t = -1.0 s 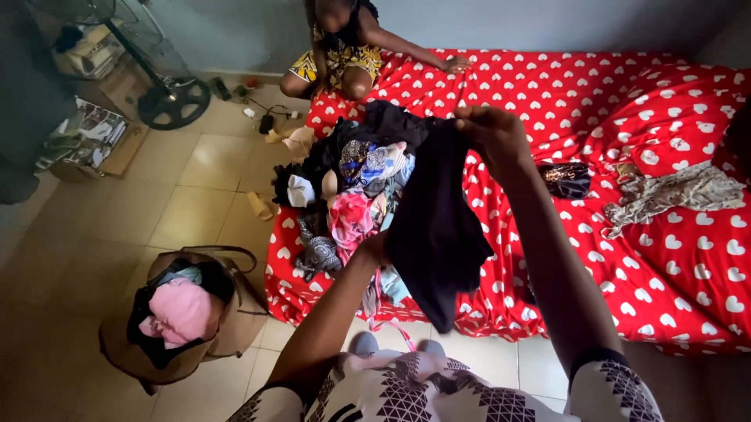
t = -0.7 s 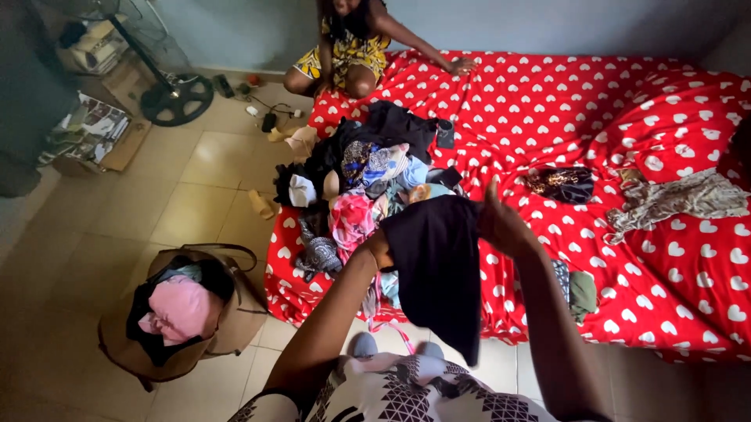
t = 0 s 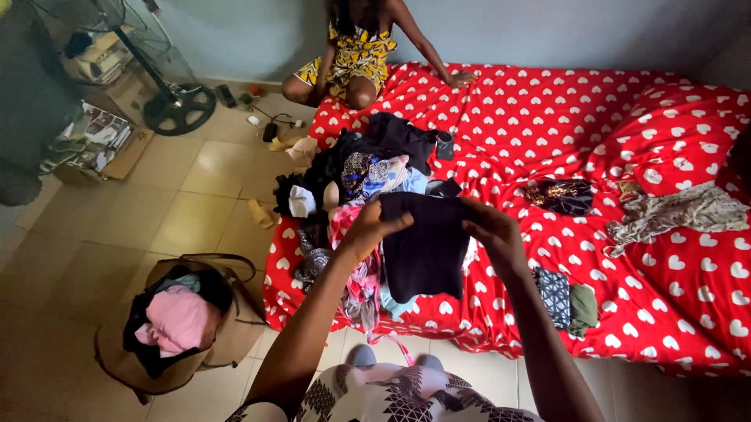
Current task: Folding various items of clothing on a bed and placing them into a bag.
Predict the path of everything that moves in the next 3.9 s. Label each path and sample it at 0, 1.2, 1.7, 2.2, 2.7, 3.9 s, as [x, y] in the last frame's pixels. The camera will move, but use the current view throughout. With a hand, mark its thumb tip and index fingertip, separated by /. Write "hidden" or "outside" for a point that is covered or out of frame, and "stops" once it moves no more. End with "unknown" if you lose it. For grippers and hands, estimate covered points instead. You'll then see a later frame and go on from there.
black garment: [425, 244] [465, 232] [450, 228] [451, 246] [434, 250] [435, 243]
left hand: [400, 211]/[409, 205] [438, 194]/[433, 173] [452, 187]/[447, 176] [420, 229]/[420, 199] [420, 215]/[424, 194] [398, 218]/[439, 226]
right hand: [467, 224]/[466, 199] [519, 207]/[524, 203] [488, 238]/[492, 221] [473, 231]/[484, 239] [464, 247]/[470, 218] [450, 236]/[440, 228]

